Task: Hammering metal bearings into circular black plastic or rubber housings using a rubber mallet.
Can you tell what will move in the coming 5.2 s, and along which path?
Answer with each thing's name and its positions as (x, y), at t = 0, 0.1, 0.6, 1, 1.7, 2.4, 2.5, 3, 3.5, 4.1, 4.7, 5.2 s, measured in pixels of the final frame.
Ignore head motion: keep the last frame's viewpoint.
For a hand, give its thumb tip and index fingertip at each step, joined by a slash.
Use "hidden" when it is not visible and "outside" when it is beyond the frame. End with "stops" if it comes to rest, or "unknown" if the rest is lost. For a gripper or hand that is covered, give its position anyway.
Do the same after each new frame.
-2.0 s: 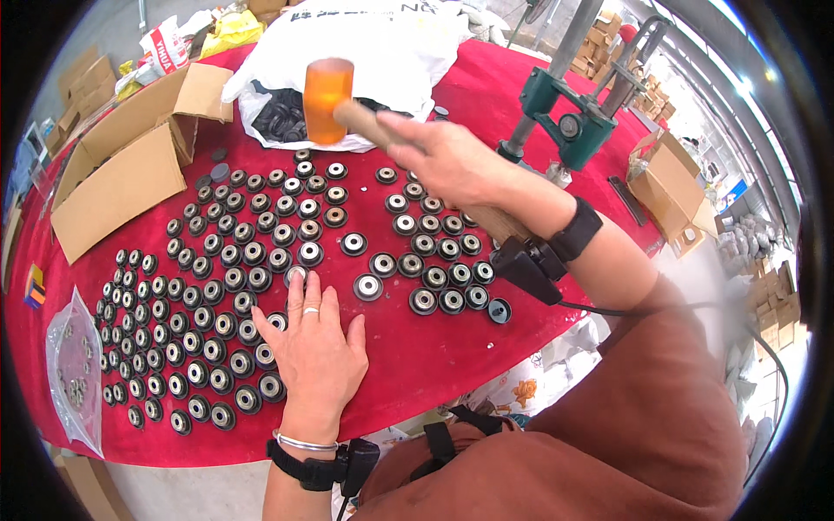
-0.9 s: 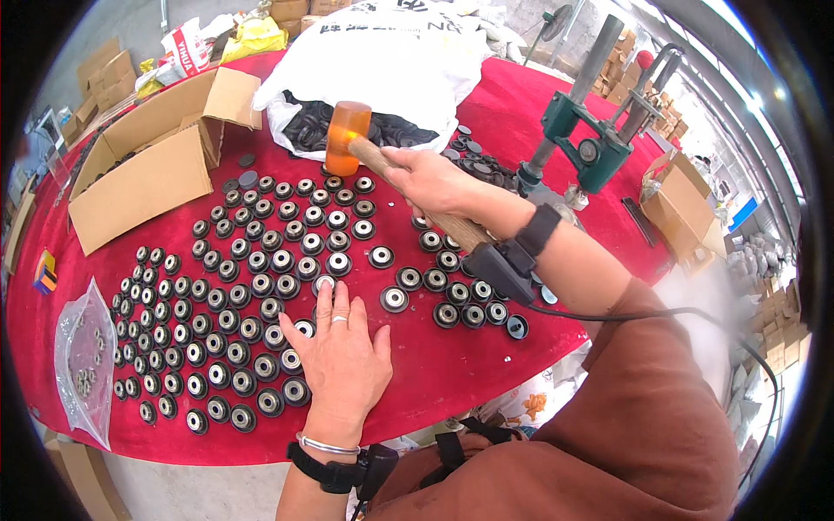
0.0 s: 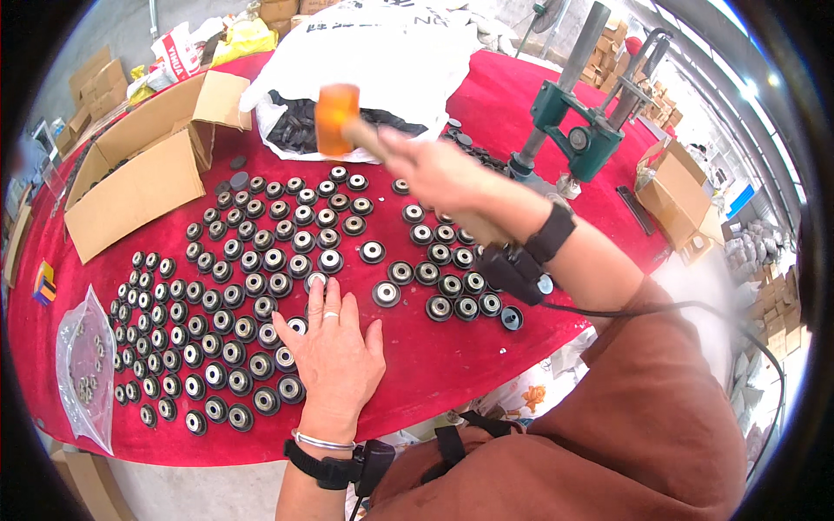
orange rubber mallet with wooden handle: (371, 141) (388, 157) (368, 151) (389, 184) (494, 199) (466, 192) (423, 205) (365, 192) (382, 249) (356, 269) (381, 321) (487, 236)
right hand: (395, 160)/(386, 127) (390, 175)/(382, 154) (382, 173)/(372, 147) (404, 208)/(389, 173) (532, 258)/(517, 217) (502, 249)/(486, 195) (456, 242)/(439, 189) (395, 235)/(376, 182) (411, 276)/(391, 223) (411, 309)/(376, 252) (442, 356)/(408, 300) (533, 306)/(514, 245)

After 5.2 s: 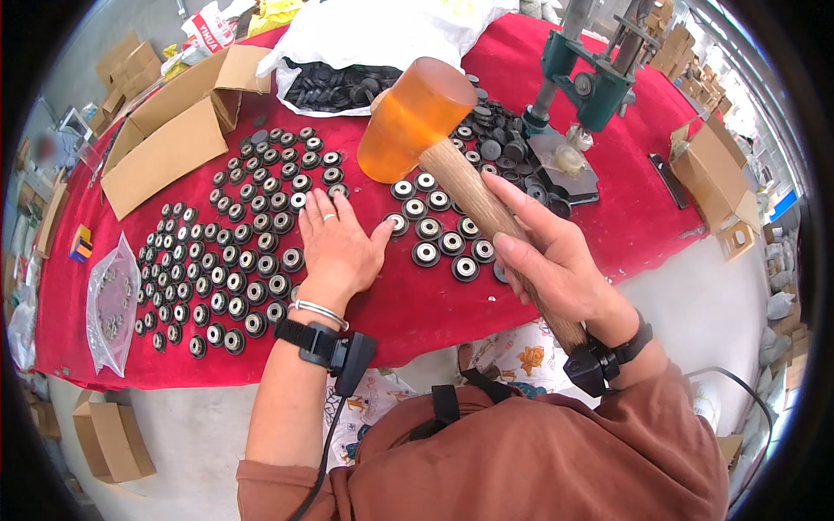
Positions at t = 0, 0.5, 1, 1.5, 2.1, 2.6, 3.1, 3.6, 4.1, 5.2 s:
orange rubber mallet with wooden handle: (450, 169) (458, 135) (327, 247) (321, 238) (308, 302) (391, 212) (400, 173) (315, 171) (311, 193) (386, 135)
left hand: (384, 222)/(331, 190) (403, 184)/(358, 154) (299, 346)/(225, 303) (310, 334)/(244, 291) (308, 335)/(222, 296) (367, 299)/(311, 251) (348, 326)/(291, 283) (349, 291)/(309, 251) (347, 275)/(312, 237) (382, 235)/(343, 201)
right hand: (500, 244)/(484, 180) (495, 234)/(490, 163) (405, 301)/(361, 236) (379, 274)/(347, 223) (376, 330)/(332, 280) (457, 282)/(434, 215) (457, 246)/(444, 178) (356, 199)/(332, 161) (353, 221)/(331, 185) (407, 159)/(397, 122)

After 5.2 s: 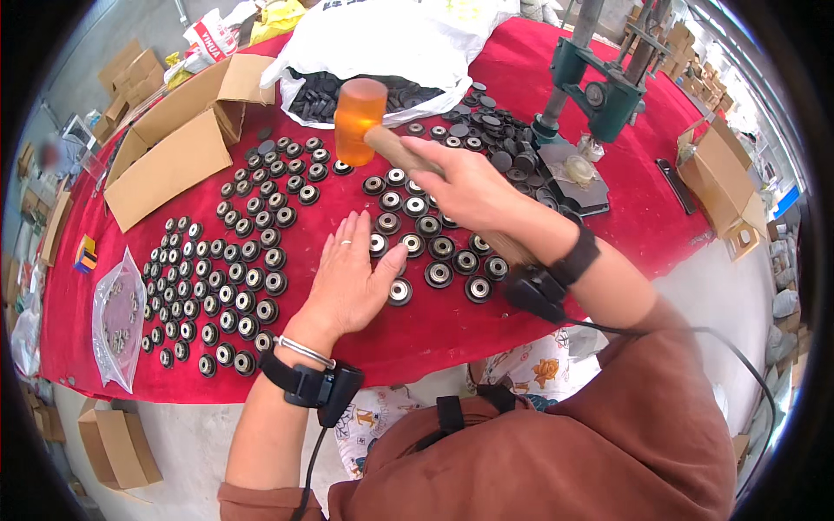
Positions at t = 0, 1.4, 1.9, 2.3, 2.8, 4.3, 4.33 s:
orange rubber mallet with wooden handle: (395, 150) (341, 155) (328, 146) (352, 116) (319, 105) (405, 148) (404, 150)
left hand: (392, 252)/(352, 217) (371, 257)/(355, 236) (368, 261)/(352, 238) (369, 260)/(352, 237) (369, 262)/(352, 240) (395, 211)/(356, 173) (398, 211)/(359, 173)
right hand: (417, 175)/(406, 137) (374, 177)/(355, 140) (365, 173)/(350, 134) (379, 134)/(366, 109) (343, 131)/(333, 99) (448, 177)/(420, 144) (452, 178)/(426, 144)

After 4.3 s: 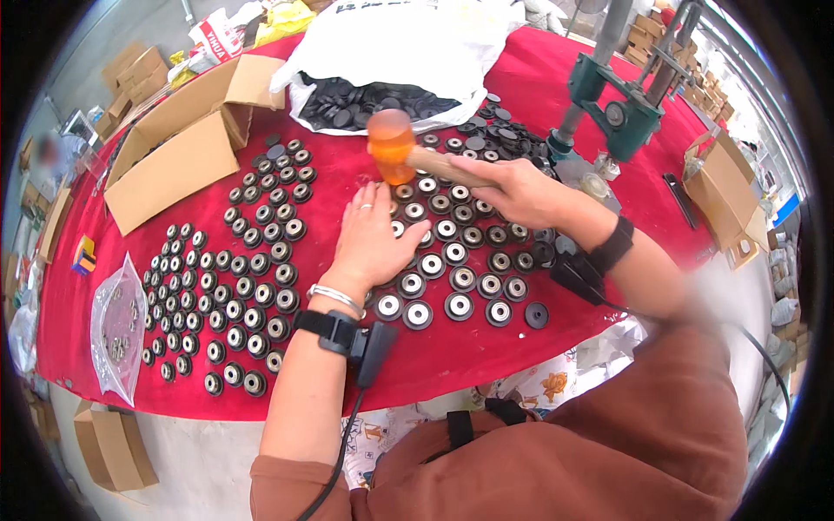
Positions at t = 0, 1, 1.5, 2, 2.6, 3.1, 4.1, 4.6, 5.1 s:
orange rubber mallet with wooden handle: (427, 162) (304, 188) (332, 159) (381, 138) (336, 152) (316, 127) (334, 152) (420, 144) (477, 147)
left hand: (418, 224)/(378, 182) (357, 340)/(299, 294) (351, 322)/(294, 281) (363, 205)/(311, 188) (433, 366)/(401, 300) (428, 380)/(382, 318) (422, 376)/(370, 309) (368, 211)/(311, 187) (385, 186)/(339, 155)
right hand: (476, 192)/(451, 156) (337, 210)/(316, 175) (371, 188)/(351, 148) (418, 170)/(401, 130) (365, 163)/(352, 136) (333, 141)/(325, 118) (362, 171)/(354, 148) (466, 187)/(446, 143) (523, 203)/(507, 156)

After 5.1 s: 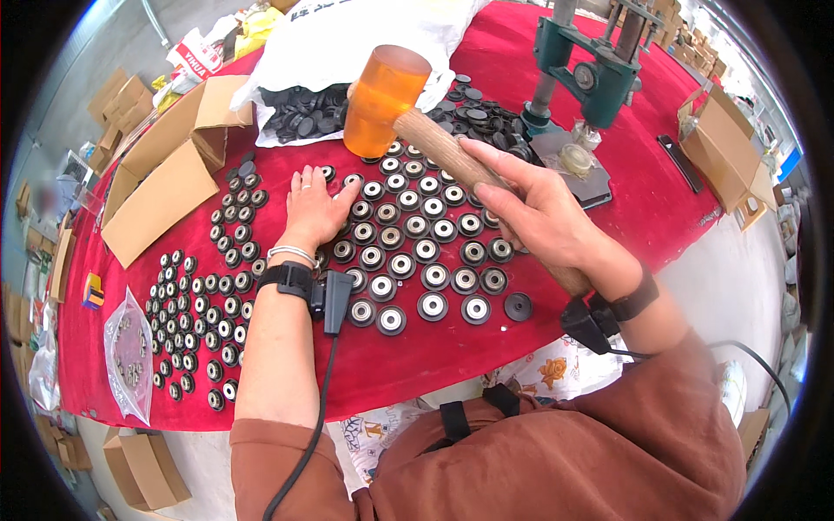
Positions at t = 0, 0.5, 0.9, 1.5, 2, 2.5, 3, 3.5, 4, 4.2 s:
orange rubber mallet with wooden handle: (427, 137) (338, 158) (364, 134) (286, 263) (257, 292) (283, 352) (338, 227) (299, 223) (239, 210) (255, 224)
left hand: (359, 187)/(312, 161) (353, 196)/(295, 160) (392, 266)/(356, 218) (295, 368)/(229, 340) (297, 368)/(220, 344) (301, 374)/(203, 356) (343, 331)/(283, 290) (353, 300)/(306, 270) unknown
right hand: (485, 189)/(464, 141) (372, 179)/(356, 153) (393, 200)/(383, 170) (338, 290)/(299, 250) (341, 331)/(279, 288) (357, 373)/(293, 343) (404, 297)/(376, 225) (356, 268)/(334, 214) (279, 238)/(258, 208) (277, 235)/(259, 203)

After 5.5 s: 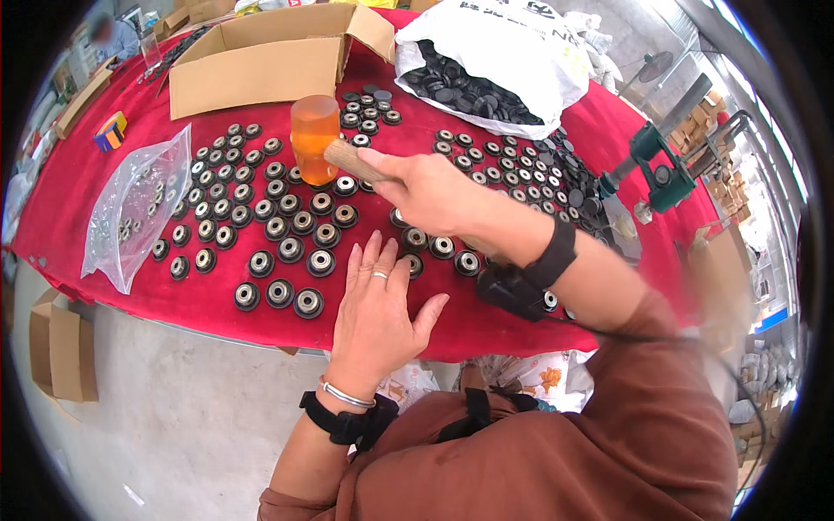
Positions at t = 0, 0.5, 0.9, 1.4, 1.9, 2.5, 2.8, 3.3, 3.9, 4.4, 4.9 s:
orange rubber mallet with wooden handle: (352, 159) (399, 166) (504, 179) (536, 193) (532, 192) (518, 187) (427, 171) (358, 162) (362, 213) (351, 297) (282, 270)
left hand: (431, 299)/(402, 257) (395, 280)/(380, 236) (278, 204)/(272, 161) (284, 192)/(302, 151) (356, 194)/(357, 170) (343, 217)/(347, 179) (355, 312)/(353, 288) (351, 304)/(330, 265) (304, 319)/(254, 293) (325, 334)/(225, 300) (330, 336)/(207, 306)
right hand: (379, 189)/(362, 152) (442, 213)/(423, 164) (536, 246)/(527, 194) (561, 263)/(557, 213) (556, 258)/(552, 212) (549, 250)/(537, 208) (471, 227)/(457, 181) (396, 214)/(379, 167) (422, 268)/(392, 211) (428, 333)/(382, 287) (366, 315)/(318, 265)

